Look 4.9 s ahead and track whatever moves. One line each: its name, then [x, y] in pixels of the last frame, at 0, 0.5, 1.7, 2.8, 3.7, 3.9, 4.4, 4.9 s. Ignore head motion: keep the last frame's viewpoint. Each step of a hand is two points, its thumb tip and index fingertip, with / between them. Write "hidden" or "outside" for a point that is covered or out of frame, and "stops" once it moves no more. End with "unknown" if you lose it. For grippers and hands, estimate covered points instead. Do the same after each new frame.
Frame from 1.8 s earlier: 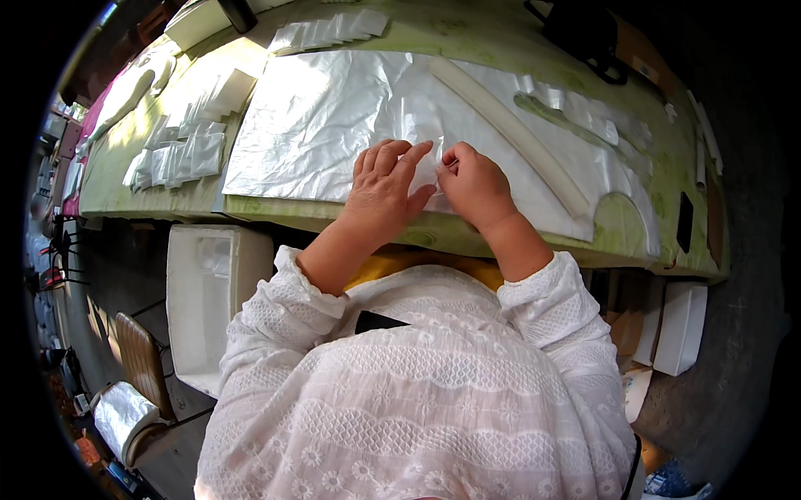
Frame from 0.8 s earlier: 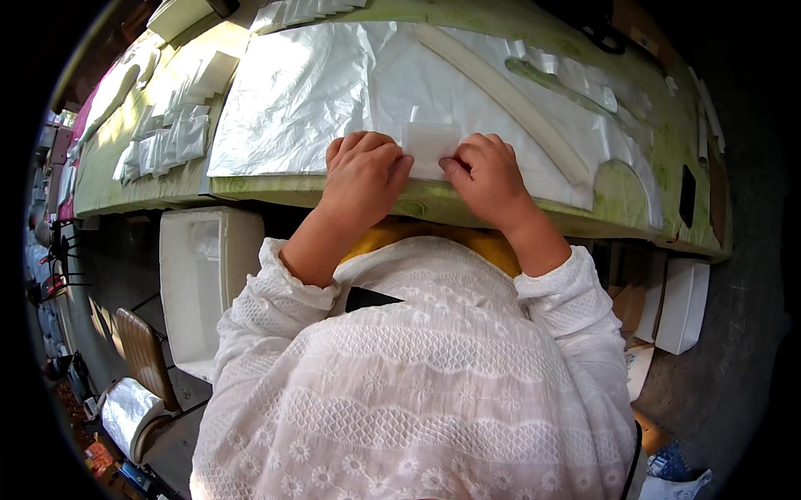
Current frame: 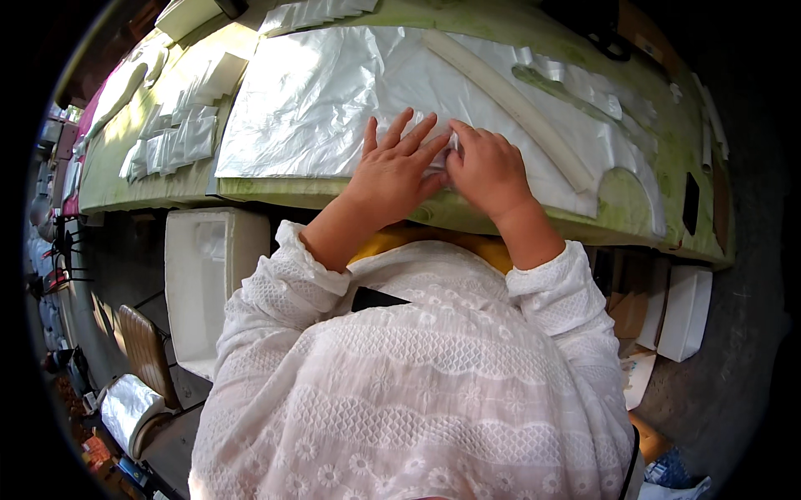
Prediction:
thin white plastic apron: [436, 147] [421, 219] [207, 136] stops
thin white plastic apron: [400, 94] [400, 94] [400, 94] [462, 126] [460, 125] [456, 124] [443, 101] [427, 108]
left hand: [440, 177]/[445, 138] [422, 208]/[432, 205] [218, 127]/[221, 115] [549, 195]/[558, 179] [556, 177]/[551, 175] [557, 167]/[552, 166] [554, 106]/[546, 95] [360, 87]/[351, 48]
right hand: [455, 153]/[457, 128] [442, 207]/[443, 184] [504, 187]/[506, 177] [532, 228]/[532, 209] [575, 210]/[580, 201] [575, 216]/[580, 209] [519, 158]/[537, 111] [589, 179]/[602, 162]

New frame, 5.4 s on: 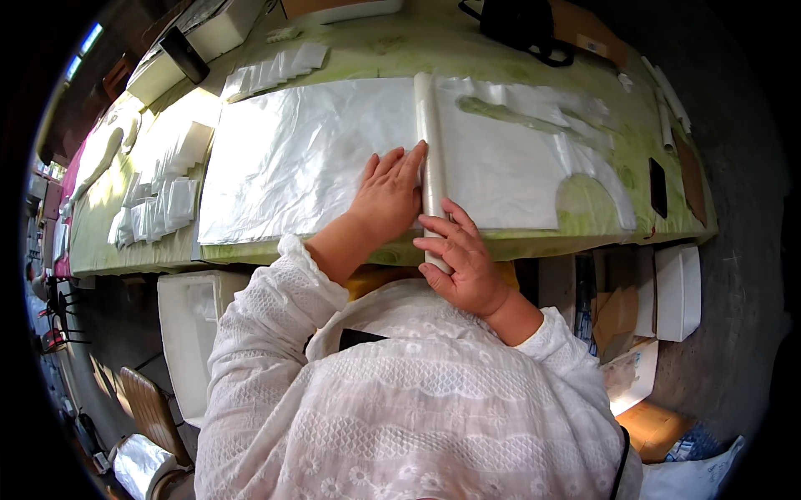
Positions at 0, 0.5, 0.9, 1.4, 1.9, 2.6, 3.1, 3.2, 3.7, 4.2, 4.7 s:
long white tube: [433, 169] [377, 171] [366, 170] [364, 172] [286, 174] [216, 160] [340, 168] [366, 180] [402, 198] [506, 192] [465, 143]
thin white plastic apron: [376, 140] [358, 140] [355, 146] [347, 144] [287, 151] [217, 151] [333, 146] [354, 145] [346, 111] [369, 128] [379, 181]
left hand: [408, 188]/[418, 144] [410, 188]/[410, 166] [378, 192]/[382, 159] [356, 170]/[361, 144] [308, 186]/[305, 167] [236, 157]/[205, 144] [321, 121]/[331, 122] [353, 126]/[353, 118] [355, 100]/[334, 82] [369, 116]/[371, 105] [383, 225]/[389, 214]
right hand: [425, 266]/[421, 243] [440, 195]/[444, 168] [414, 118]/[436, 95] [351, 213]/[337, 185] [386, 276]/[375, 269] [408, 277]/[400, 273] [381, 257]/[382, 208] [383, 254]/[385, 211] [451, 299]/[441, 250] [542, 296]/[544, 253] [518, 193]/[518, 159]

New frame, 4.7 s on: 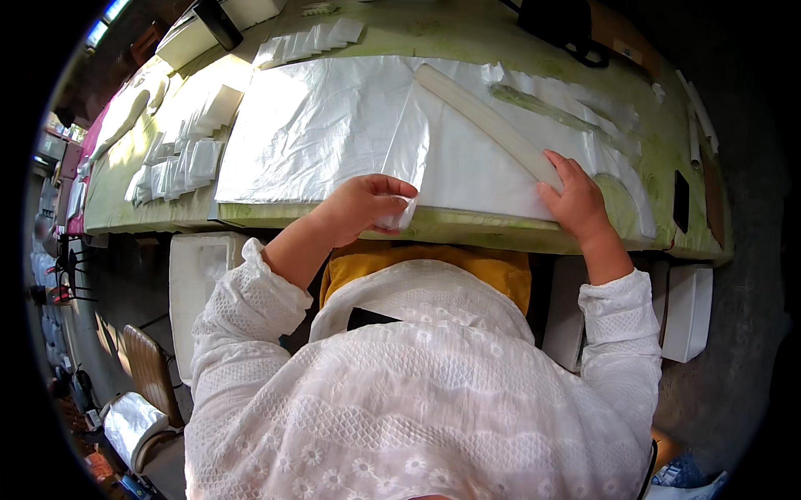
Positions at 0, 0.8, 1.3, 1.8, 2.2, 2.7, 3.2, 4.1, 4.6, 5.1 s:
thin white plastic apron: [405, 156] [425, 186] [426, 154] [423, 153] [432, 162] [450, 209] [456, 175] [447, 175] [396, 235] [208, 159]
left hand: [405, 200]/[413, 191] [396, 196]/[428, 159] [429, 202]/[417, 188] [427, 184]/[413, 168] [446, 218]/[449, 146] [425, 238]/[457, 197] [429, 181]/[424, 176] [423, 252]/[415, 215] [391, 232]/[387, 204] [205, 158]/[207, 146]
right hand: [543, 185]/[547, 151] [454, 233]/[430, 215] [445, 165]/[451, 175] [440, 160]/[449, 169] [445, 176]/[457, 158] [478, 215]/[468, 196] [464, 190]/[473, 193] [460, 186]/[463, 160] [448, 223]/[445, 201] [456, 232]/[450, 225]

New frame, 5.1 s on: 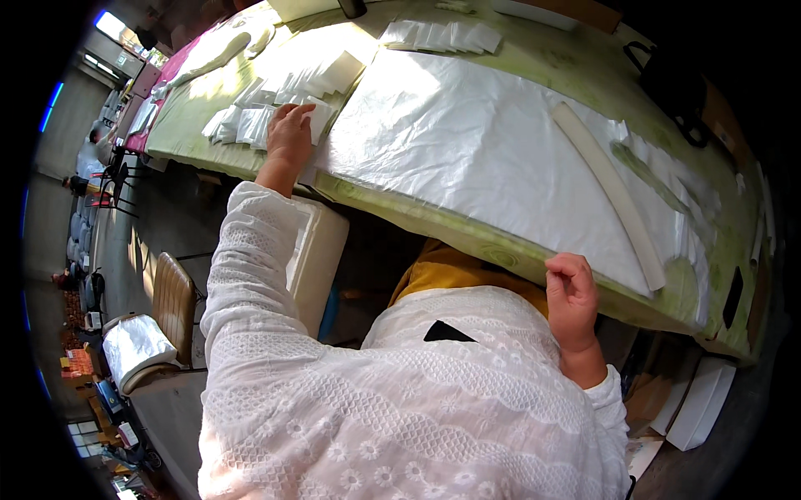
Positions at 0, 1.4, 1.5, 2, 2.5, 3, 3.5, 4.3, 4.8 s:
long white tube: [616, 190] [616, 190] [616, 190] [616, 190] [616, 190] [616, 190] [593, 203] [582, 203] [579, 206]
thin white plastic apron: [488, 150] [566, 188] [568, 188] [549, 170] [554, 163] [563, 171] [542, 170] [518, 158] [528, 170]
left hand: [308, 118]/[312, 106] [625, 278]/[635, 253] [628, 278]/[637, 252] [657, 213]/[648, 191] [648, 215]/[641, 196] [609, 164]/[605, 150] [523, 154]/[540, 124] [566, 185]/[589, 171] [553, 203]/[582, 160]
right hand: [552, 275]/[551, 267] [660, 283]/[670, 273] [660, 276]/[672, 265] [646, 253]/[666, 239] [644, 239]/[675, 220] [580, 263]/[593, 230] [546, 292]/[551, 271] [541, 288]/[537, 263] [573, 264]/[585, 237]

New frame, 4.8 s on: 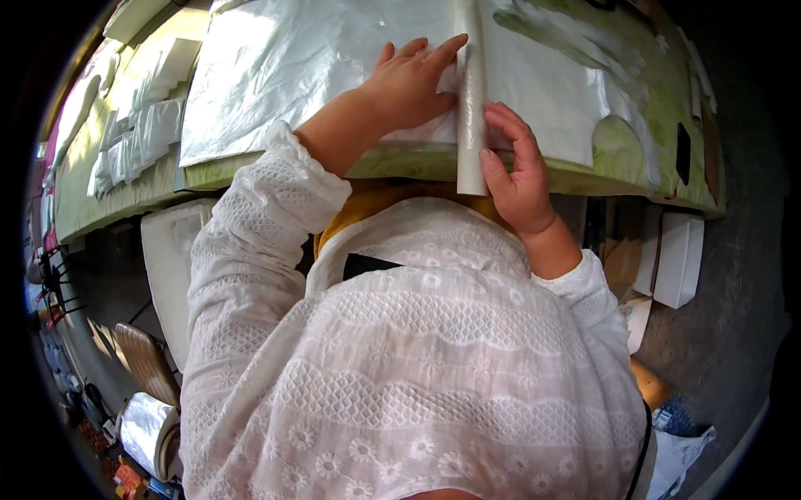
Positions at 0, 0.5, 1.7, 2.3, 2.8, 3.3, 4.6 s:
long white tube: [472, 87] [466, 81] [431, 80] [411, 71] [283, 59] [224, 77] [461, 102]
thin white plastic apron: [400, 69] [406, 51] [411, 54] [389, 38] [280, 44] [228, 58] [404, 21]
left hand: [442, 94]/[462, 39] [439, 104]/[457, 47] [434, 98]/[435, 63] [458, 88]/[469, 77] [306, 95]/[310, 63] [258, 77]/[215, 56] outside
right hand: [485, 152]/[489, 118] [478, 161]/[482, 127] [468, 39]/outside [381, 127]/[373, 115] [428, 177]/[424, 170] [451, 170]/[449, 161] [515, 211]/[498, 172]

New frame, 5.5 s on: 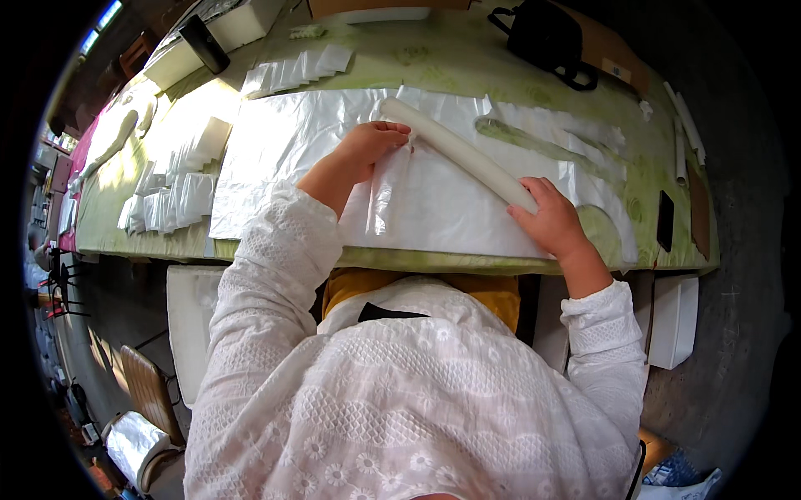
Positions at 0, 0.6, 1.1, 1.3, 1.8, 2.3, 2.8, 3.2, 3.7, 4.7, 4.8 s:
thin white plastic apron: [388, 181] [407, 193] [414, 217] [413, 216] [415, 218] [406, 196] [411, 195] [413, 201] [423, 213] [437, 207] [437, 203]
left hand: [406, 140]/[410, 137] [412, 270]/[421, 263] [387, 206]/[399, 190] [427, 189]/[436, 160] [385, 260]/[401, 232] [397, 236]/[383, 180] [400, 230]/[388, 177] [425, 252]/[420, 188] [421, 265]/[437, 205] [414, 210]/[410, 197] [414, 207]/[410, 190]
right hand: [516, 209]/[525, 183] [523, 197]/[523, 166] [438, 257]/[412, 237] [429, 263]/[405, 250] [429, 262]/[410, 248] [408, 183]/[420, 200] [420, 198]/[428, 206] [423, 200]/[429, 191] [430, 230]/[431, 215] [449, 221]/[458, 221] [450, 216]/[460, 220]

